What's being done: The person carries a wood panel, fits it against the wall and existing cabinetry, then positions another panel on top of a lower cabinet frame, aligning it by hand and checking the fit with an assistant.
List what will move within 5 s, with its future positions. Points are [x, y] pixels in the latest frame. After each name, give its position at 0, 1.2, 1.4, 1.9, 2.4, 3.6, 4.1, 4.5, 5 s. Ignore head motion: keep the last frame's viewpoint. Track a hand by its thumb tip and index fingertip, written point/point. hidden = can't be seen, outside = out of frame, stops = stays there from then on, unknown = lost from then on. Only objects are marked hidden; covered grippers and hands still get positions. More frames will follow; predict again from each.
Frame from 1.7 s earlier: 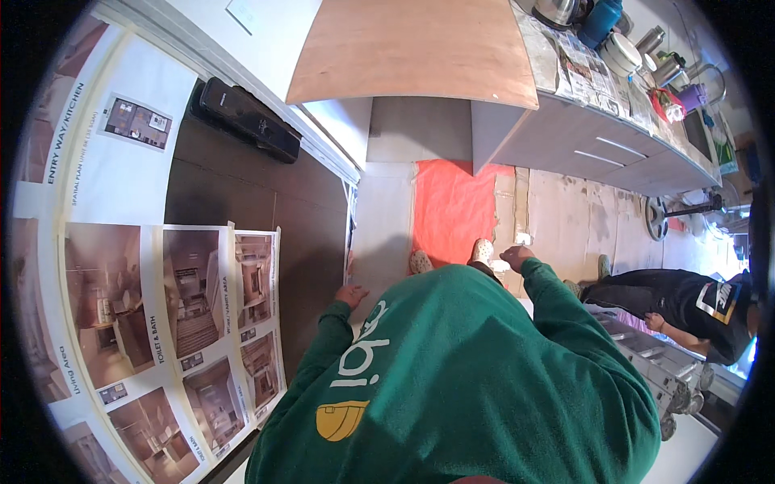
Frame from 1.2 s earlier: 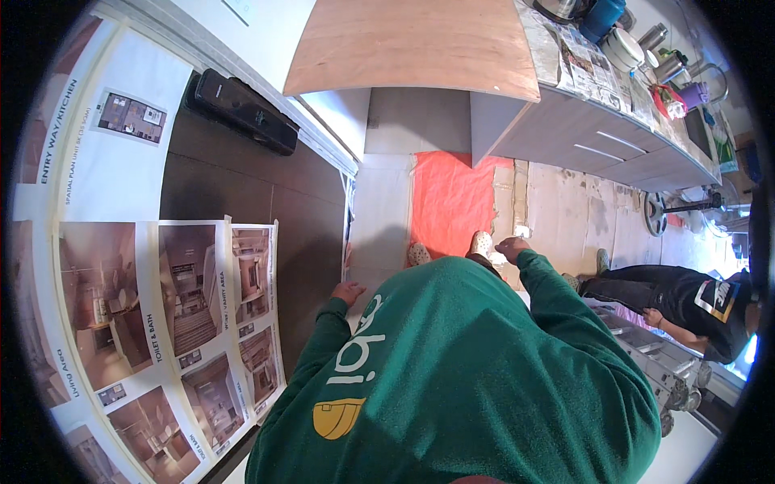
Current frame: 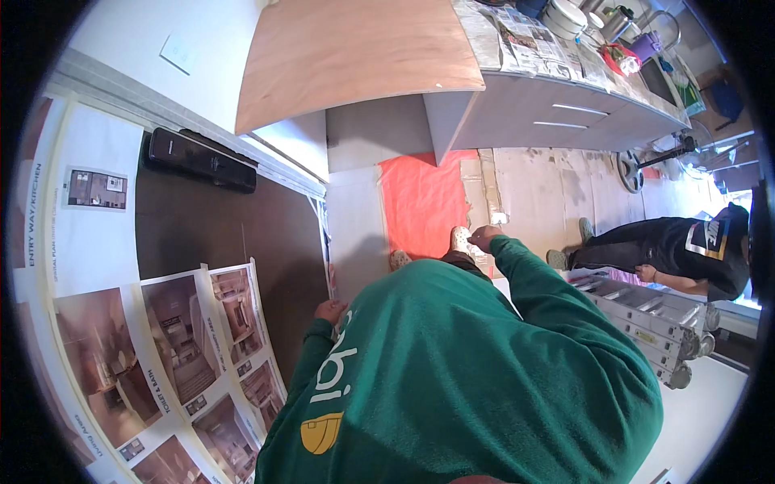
plywood panel: [357, 48] [357, 48] [361, 49] [357, 53] [373, 57] [376, 62] [355, 50] stops
left hand: [345, 305]/[341, 300] [328, 126]/[317, 118] [342, 94]/[320, 80] [348, 68]/[322, 61] [306, 30]/[285, 20] [424, 10]/outside stops
right hand: [466, 241]/[473, 240] [463, 92]/[467, 84] [447, 64]/[452, 53] [446, 80]/[446, 57] [448, 75]/[453, 60] [436, 75]/[444, 56] [442, 60]/[443, 46] [440, 37]/[439, 25] [438, 30]/[438, 23]

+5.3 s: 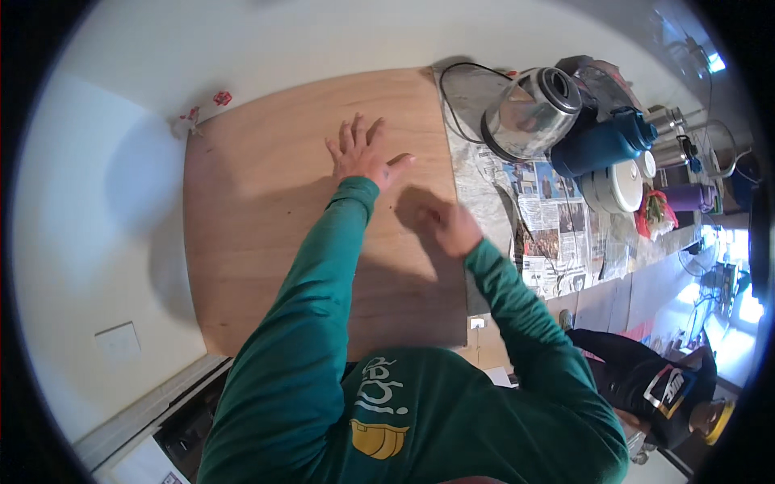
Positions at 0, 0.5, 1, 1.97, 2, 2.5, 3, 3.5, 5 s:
plywood panel: [317, 200] [316, 203] [318, 207] [306, 214] [306, 211] [306, 206] [306, 207] [319, 209] [319, 189]
left hand: [412, 157]/[383, 118] [410, 160]/[381, 121] [412, 158]/[382, 119] [241, 266]/[208, 248] [241, 270]/[207, 252] [239, 287]/[205, 265] [239, 286]/[204, 265] [235, 287]/[204, 265] [370, 330]/[348, 280]
right hand: [427, 212]/[428, 199] [430, 62]/[432, 61] [458, 184]/[459, 178] [396, 254]/[429, 225] [398, 253]/[433, 224] [407, 242]/[442, 213] [404, 244]/[441, 216] [395, 253]/[437, 228] [486, 399]/[471, 397]

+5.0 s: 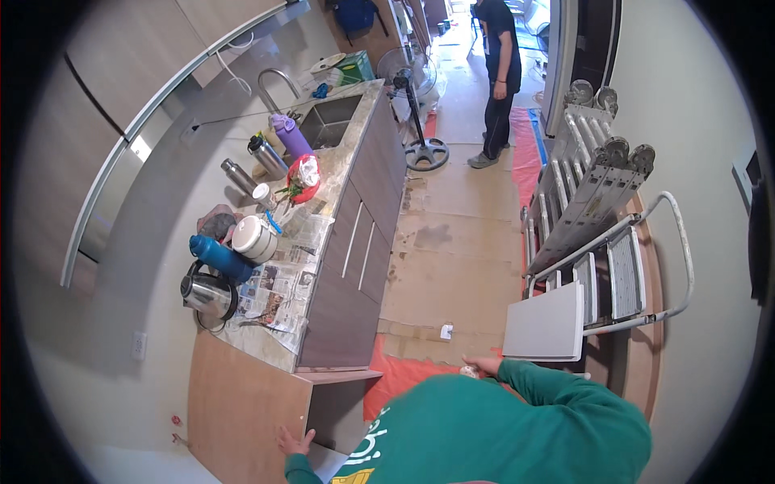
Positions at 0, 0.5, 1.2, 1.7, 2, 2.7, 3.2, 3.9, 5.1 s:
plywood panel: [240, 411] [249, 415] [252, 425] stops
left hand: [315, 433]/[278, 426] [315, 425]/[283, 421] [304, 391]/[309, 388] [304, 393]/[307, 387] [306, 392]/[309, 385] [311, 387]/[318, 383] outside outside outside
right hand: [464, 357]/[461, 370] [480, 354]/[486, 343] [537, 377]/[542, 373] [514, 357]/[519, 353] [513, 353]/[518, 346] unknown

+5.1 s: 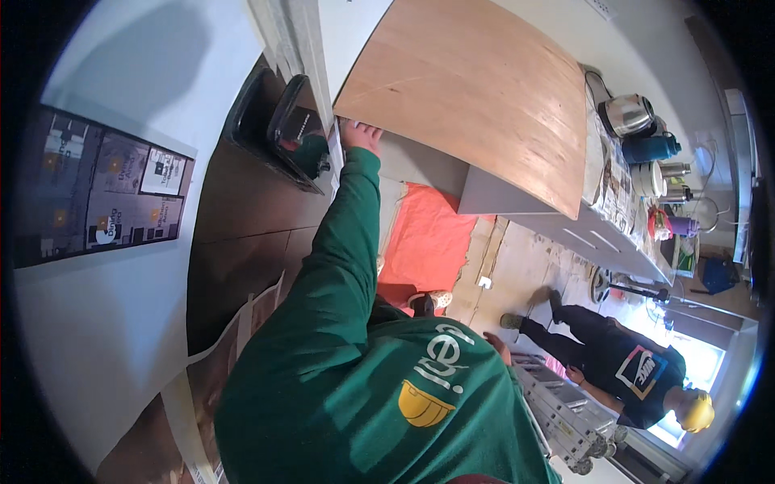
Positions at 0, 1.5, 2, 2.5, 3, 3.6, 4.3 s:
plywood panel: [484, 91] [484, 91] [484, 91] [484, 91] [471, 80] [471, 87] [481, 85]
left hand: [346, 115]/[353, 108] [351, 126]/[328, 118] [360, 113]/[348, 103] [335, 120]/[341, 119] [339, 112]/[348, 104] [345, 115]/[344, 104] [347, 122]/[352, 112]
right hand: [480, 340]/[484, 333] [451, 349]/[455, 349] [466, 361]/[468, 358] [483, 349]/[487, 343] [487, 331]/[490, 324] [428, 173]/[426, 134] [409, 132]/[389, 113]

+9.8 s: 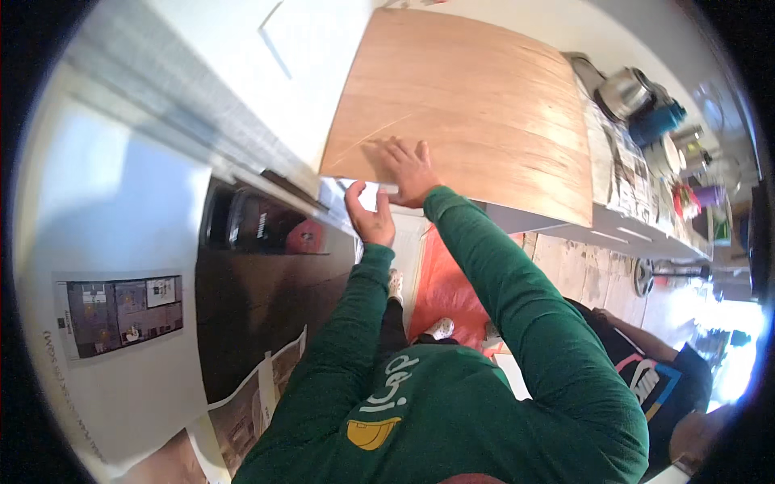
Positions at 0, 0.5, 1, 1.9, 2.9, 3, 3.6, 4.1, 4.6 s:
plywood panel: [460, 111] [490, 115] [493, 121] [559, 161] [565, 167] [557, 163] [528, 139] [497, 117] [523, 133]
left hand: [387, 191]/[364, 181] [416, 194]/[441, 139] [403, 189]/[435, 135] unknown
right hand: [387, 197]/[380, 148] [548, 216]/[560, 182] [522, 246]/[549, 227] [560, 212]/[574, 203] [566, 212]/[586, 203] [565, 211]/[579, 200] [566, 213]/[578, 199] [550, 213]/[543, 208] [559, 224]/[548, 210]

